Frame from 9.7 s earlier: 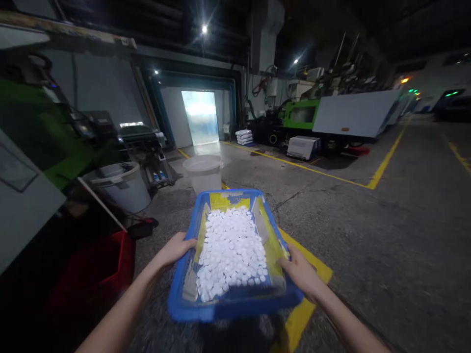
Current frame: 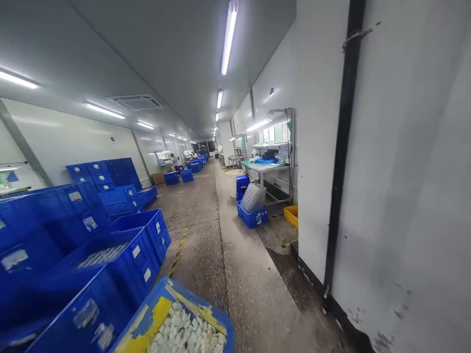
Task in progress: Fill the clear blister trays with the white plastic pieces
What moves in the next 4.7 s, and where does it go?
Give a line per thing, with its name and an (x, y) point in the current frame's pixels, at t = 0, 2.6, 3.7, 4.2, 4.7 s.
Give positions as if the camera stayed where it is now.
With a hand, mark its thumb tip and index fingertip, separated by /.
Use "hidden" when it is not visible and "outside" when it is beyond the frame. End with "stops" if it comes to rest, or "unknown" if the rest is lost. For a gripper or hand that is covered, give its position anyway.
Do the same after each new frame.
clear blister tray: hidden (254, 161) (262, 166) stops

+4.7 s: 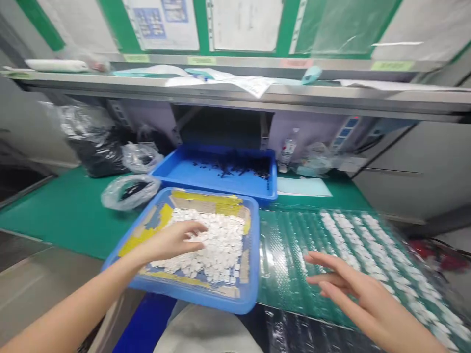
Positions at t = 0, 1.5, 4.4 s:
left hand: (206, 252)/(208, 238) (206, 207)/(207, 208) (143, 241)/(158, 217)
right hand: (322, 283)/(306, 254) (232, 208)/(218, 211) (202, 241)/(205, 241)

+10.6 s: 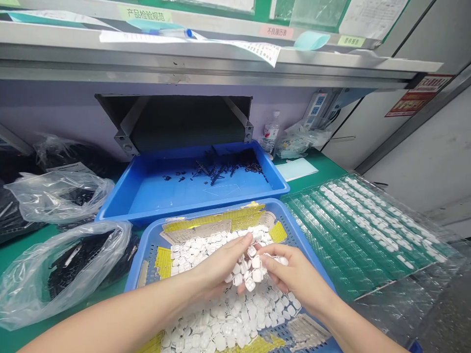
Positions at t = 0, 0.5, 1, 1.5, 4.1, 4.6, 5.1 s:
handful of white plastic pieces: (248, 270) (241, 267) (241, 267) (245, 275) hidden hidden (251, 247)
small bunch of white plastic pieces: (280, 261) (265, 256) (286, 259) (280, 277) hidden hidden (271, 275)
left hand: (257, 235)/(264, 255) (258, 238)/(257, 251) (247, 231)/(259, 250) (252, 233)/(266, 260) unknown
right hand: (259, 255)/(256, 258) (263, 249)/(262, 254) (282, 247)/(281, 247) (260, 255)/(258, 261) (348, 204)/(345, 198) unknown

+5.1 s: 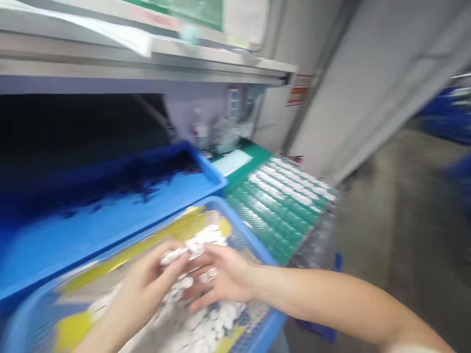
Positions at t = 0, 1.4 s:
handful of white plastic pieces: (179, 260) (164, 303)
left hand: (186, 253)/(184, 256) (184, 241)/(187, 266)
right hand: (199, 244)/(180, 273) (181, 289)/(172, 275)

